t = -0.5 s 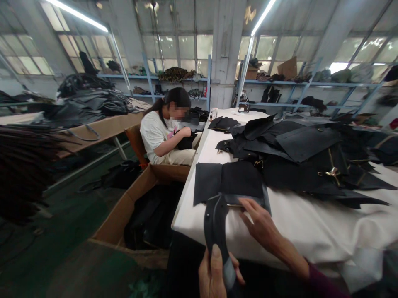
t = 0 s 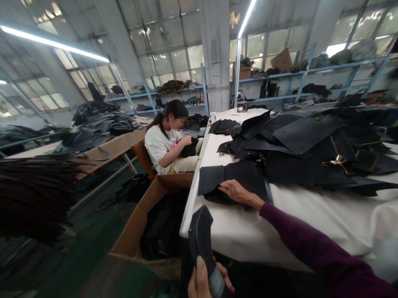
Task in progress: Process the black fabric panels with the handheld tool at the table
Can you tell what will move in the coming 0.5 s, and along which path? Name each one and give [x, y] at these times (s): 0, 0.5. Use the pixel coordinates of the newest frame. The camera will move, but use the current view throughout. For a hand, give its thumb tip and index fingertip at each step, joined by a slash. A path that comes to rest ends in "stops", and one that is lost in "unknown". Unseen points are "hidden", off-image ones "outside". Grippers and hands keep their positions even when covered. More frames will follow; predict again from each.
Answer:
right hand: [218, 191]/[221, 191] [223, 196]/[225, 202]

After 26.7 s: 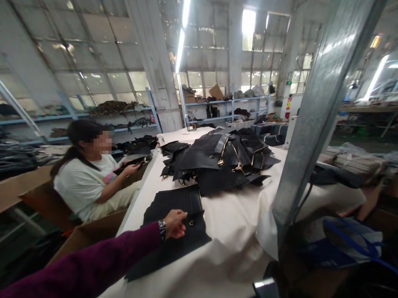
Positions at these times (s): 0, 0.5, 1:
black fabric panel: [172, 225] [172, 227] [163, 227]
left hand: [187, 211]/[187, 216] [192, 214]/[186, 218] [178, 211]/[180, 219]

